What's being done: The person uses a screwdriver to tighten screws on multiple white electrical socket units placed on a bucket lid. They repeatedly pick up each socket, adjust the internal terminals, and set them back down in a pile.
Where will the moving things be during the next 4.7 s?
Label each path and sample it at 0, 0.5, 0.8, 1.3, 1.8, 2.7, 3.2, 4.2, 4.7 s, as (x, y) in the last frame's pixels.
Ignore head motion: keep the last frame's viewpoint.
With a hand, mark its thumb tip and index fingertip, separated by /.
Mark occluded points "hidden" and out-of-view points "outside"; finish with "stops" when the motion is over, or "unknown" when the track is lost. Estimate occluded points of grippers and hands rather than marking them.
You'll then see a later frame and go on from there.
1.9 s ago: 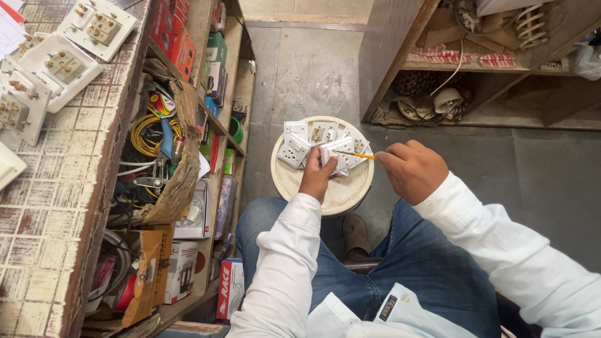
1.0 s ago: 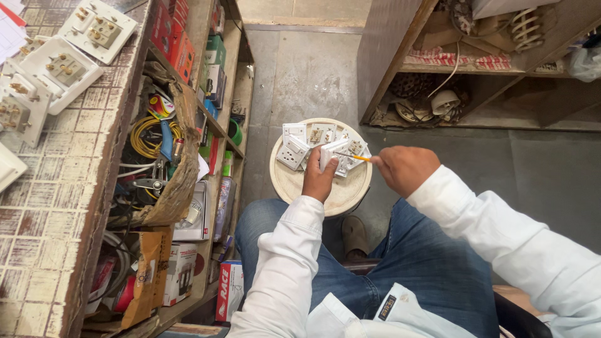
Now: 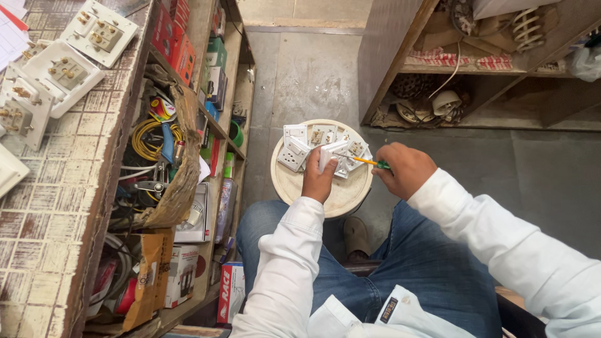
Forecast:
white socket unit with deep casing: (333, 156) (333, 156) (335, 158) (332, 159) (334, 159) (337, 157) (340, 162) (340, 166) (44, 239)
left hand: (335, 161)/(327, 148) (334, 163)/(326, 147) (334, 165)/(328, 149) (332, 163)/(325, 148) (329, 159)/(330, 149) (340, 172)/(336, 160) (341, 175)/(338, 161) (332, 158)/(332, 150) (76, 245)/(47, 239)
right hand: (373, 172)/(383, 161) (372, 174)/(381, 175) (371, 175)/(372, 169) (373, 177)/(375, 165) (375, 178)/(379, 168) (380, 174)/(383, 182) (388, 187)/(381, 173) (365, 165)/(364, 166) (367, 161)/(365, 162)

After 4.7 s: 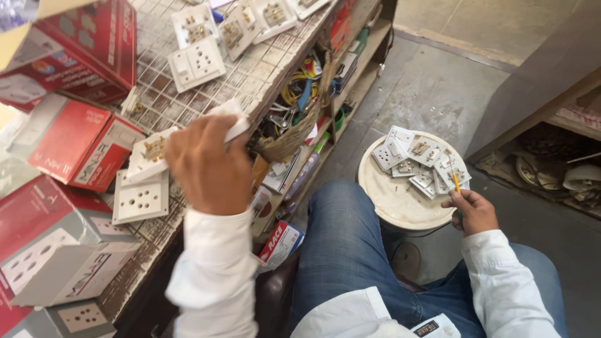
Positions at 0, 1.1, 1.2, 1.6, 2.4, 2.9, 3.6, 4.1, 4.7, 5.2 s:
yellow and green screwdriver: (456, 183) (452, 189) (455, 188) (454, 190) (449, 191) (450, 194) (452, 189) (449, 196) (459, 196) (483, 203)
white socket unit with deep casing: (228, 120) hidden hidden (192, 133) stops
white switch and socket plate: (197, 64) (194, 19) (194, 14) (427, 195) (418, 190) (423, 180) (144, 110) (162, 113) (187, 118) hidden
white switch and socket plate: (239, 30) (239, 30) (239, 30) (239, 30) (239, 30) (239, 30) (239, 30) (273, 36) (321, 45) (411, 192)
left hand: (241, 135)/(233, 121) (199, 45)/(158, 19) (212, 41)/outside (418, 205)/(444, 174) (405, 174)/(420, 171) (415, 167)/(427, 161) (167, 123)/(152, 114) (243, 59)/outside (315, 67)/(310, 22) (419, 188)/(420, 175)
right hand: (454, 192)/(451, 193) (449, 193)/(443, 194) (449, 193)/(445, 193) (447, 194)/(445, 192) (433, 197)/(437, 196) (441, 195)/(439, 195) (442, 195)/(440, 195) (439, 198)/(438, 198) (454, 200)/(450, 190) (493, 215)/(499, 206)

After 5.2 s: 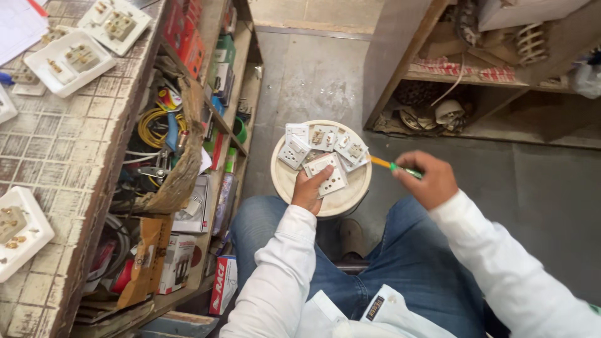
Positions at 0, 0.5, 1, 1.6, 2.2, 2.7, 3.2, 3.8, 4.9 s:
yellow and green screwdriver: (385, 164) (374, 177) (374, 178) (368, 178) (369, 177) (365, 182) (377, 177) (364, 173) (362, 174)
left hand: (330, 169)/(328, 155) (342, 173)/(336, 160) (342, 174)/(335, 162) (338, 173)/(331, 163) (338, 174)/(333, 162) (338, 173)/(332, 161) stops
right hand: (397, 172)/(398, 161) (385, 184)/(386, 178) (382, 186)/(384, 180) (377, 185)/(384, 181) (375, 182)/(387, 184) (371, 184)/(378, 187) (385, 179)/(384, 179) (372, 181)/(374, 171) (366, 179)/(377, 175)

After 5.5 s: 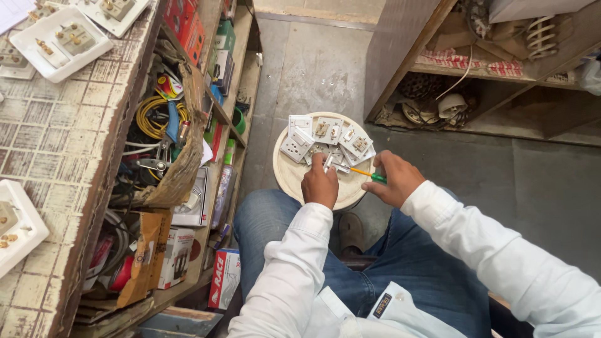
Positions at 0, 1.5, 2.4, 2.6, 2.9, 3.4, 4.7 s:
yellow and green screwdriver: (365, 174) (367, 147) (378, 134) (377, 133) (377, 136) (375, 161) (373, 161)
white switch and socket plate: (331, 163) (349, 150) (350, 152) (350, 151) (349, 152) (342, 153) (340, 152)
left hand: (334, 168)/(326, 157) (335, 158)/(340, 145) (336, 156)/(339, 145) (338, 157)/(339, 145) (339, 157)/(338, 144) (336, 157)/(333, 145) (339, 159)/(334, 148)
right hand: (365, 184)/(378, 166) (357, 170)/(366, 163) (369, 154)/(376, 148) (369, 154)/(377, 149) (375, 151)/(382, 141) (386, 169)/(388, 161) (381, 172)/(387, 152)

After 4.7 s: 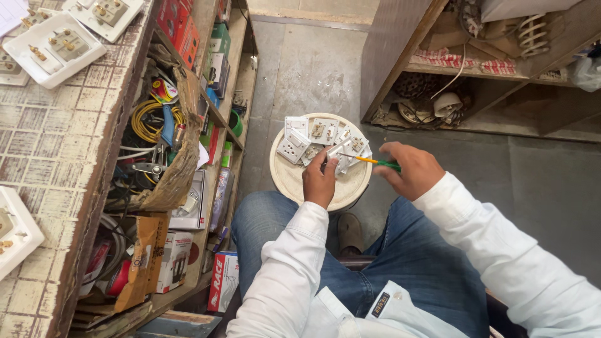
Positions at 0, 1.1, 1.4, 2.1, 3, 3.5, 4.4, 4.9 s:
yellow and green screwdriver: (370, 161) (370, 163) (370, 165) (365, 174) (376, 149) (367, 164) (366, 166) (366, 169)
right hand: (379, 172)/(384, 152) (375, 172)/(386, 165) (375, 174)/(384, 166) (372, 176)/(367, 182) (381, 162)/(378, 148) (380, 174)/(377, 163) (374, 173)/(384, 166) (373, 172)/(379, 161)

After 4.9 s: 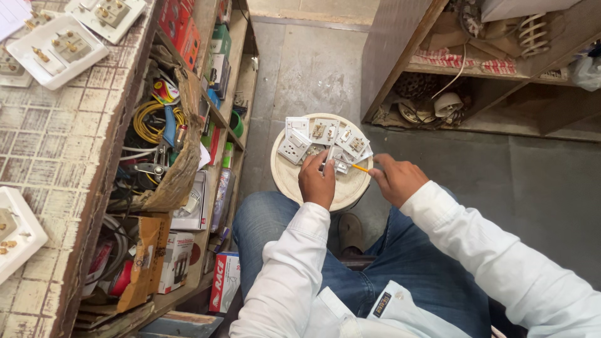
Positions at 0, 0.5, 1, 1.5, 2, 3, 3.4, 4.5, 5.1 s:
yellow and green screwdriver: (365, 170) (367, 171) (358, 173) (367, 167) (356, 171) (367, 152) (384, 167) (377, 168) (377, 173)
white switch and socket plate: (333, 160) (333, 160) (333, 162) (193, 127) (24, 167) stops
white socket unit with deep casing: (58, 50) (58, 50) (58, 50) (58, 50) (58, 50) (305, 166) (330, 168) stops
left hand: (332, 163)/(328, 152) (334, 164)/(331, 154) (328, 167)/(325, 156) (168, 157)/(159, 144) (81, 124)/outside (281, 165)/(302, 131) (335, 172)/(331, 154) (339, 176)/(331, 155) (341, 177)/(335, 156)
right hand: (372, 173)/(378, 161) (371, 182)/(380, 168) (365, 178)/(366, 176) (369, 171)/(366, 174) (361, 176)/(359, 179) (375, 160)/(371, 157) (398, 177)/(398, 165) (386, 178)/(390, 162) (383, 183)/(393, 169)

